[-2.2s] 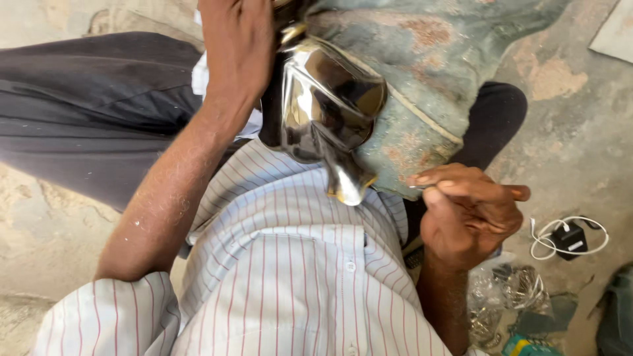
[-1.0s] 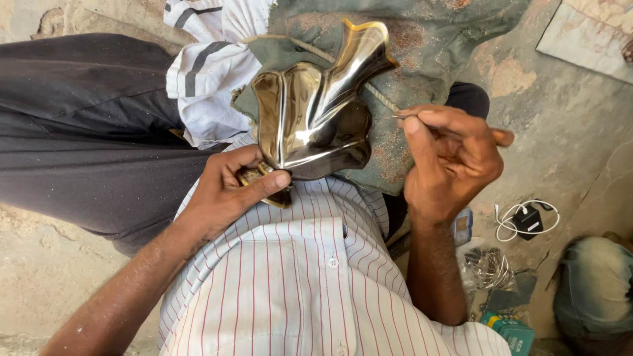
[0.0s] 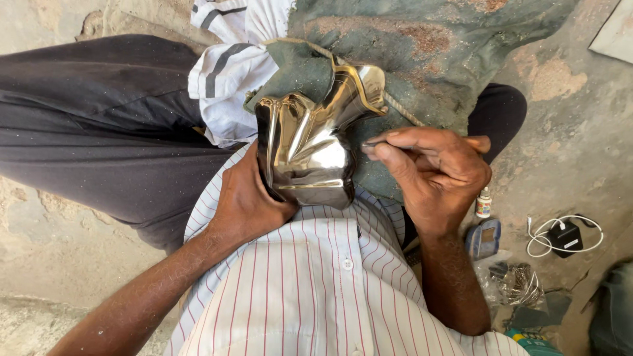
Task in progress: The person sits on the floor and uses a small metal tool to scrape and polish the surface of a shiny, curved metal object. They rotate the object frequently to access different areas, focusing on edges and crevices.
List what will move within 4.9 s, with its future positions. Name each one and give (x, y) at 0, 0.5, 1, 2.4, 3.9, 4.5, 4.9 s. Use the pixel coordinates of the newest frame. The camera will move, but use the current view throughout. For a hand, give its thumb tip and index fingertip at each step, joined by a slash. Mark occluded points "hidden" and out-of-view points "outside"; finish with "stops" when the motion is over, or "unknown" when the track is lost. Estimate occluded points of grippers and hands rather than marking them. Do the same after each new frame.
shiny fluted brass vase: (312, 146) (318, 144) (317, 144) (324, 138) (323, 134) stops
small metal scraping tool: (388, 146) (376, 135) (374, 134) (390, 141) (394, 170) (391, 163) (391, 184)
left hand: (299, 198)/(282, 150) (299, 194)/(280, 145) (298, 195)/(275, 146) (302, 192)/(274, 154) (313, 193)/(284, 150) stops
right hand: (384, 144)/(397, 137) (375, 136)/(385, 129) (368, 135)/(382, 127) (390, 140)/(402, 139) (394, 169)/(407, 167) (390, 161)/(403, 162) (392, 182)/(406, 184)

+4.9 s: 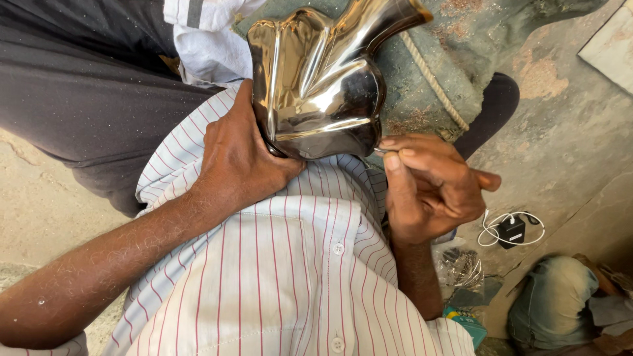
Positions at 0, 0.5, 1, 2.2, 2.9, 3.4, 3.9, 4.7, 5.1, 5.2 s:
shiny fluted brass vase: (318, 84) (318, 80) (321, 80) (286, 80) (308, 70) (333, 66) (321, 79) stops
small metal scraping tool: (394, 151) (402, 157) (397, 130) (363, 159) (369, 160) (394, 174) (413, 154) (423, 67) stops
left hand: (304, 152)/(273, 101) (304, 153)/(268, 97) (303, 155)/(266, 100) (281, 168)/(288, 100) (312, 163)/(301, 92) (313, 166)/(303, 158) outside outside outside outside
right hand: (394, 150)/(412, 153) (400, 156)/(411, 164) (394, 132)/(411, 136) (365, 161)/(383, 159) (372, 161)/(388, 160) (402, 180)/(421, 184) (395, 148)/(418, 135) (417, 67)/(434, 62) stops

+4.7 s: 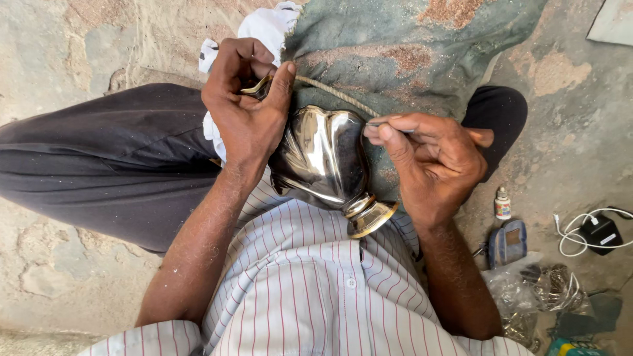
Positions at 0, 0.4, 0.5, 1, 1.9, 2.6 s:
small metal scraping tool: (392, 127) (391, 128) (391, 126) (392, 125) (386, 137) (388, 168)
left hand: (287, 65)/(269, 65) (287, 64)/(267, 62) (287, 63)/(266, 59) (285, 62)/(262, 59) (284, 61)/(257, 56) (283, 59)/(248, 37)
right hand: (388, 127)/(399, 121) (388, 127)/(399, 119) (388, 127)/(398, 119) (387, 126)/(397, 117) (380, 135)/(391, 131) (386, 167)/(398, 163)

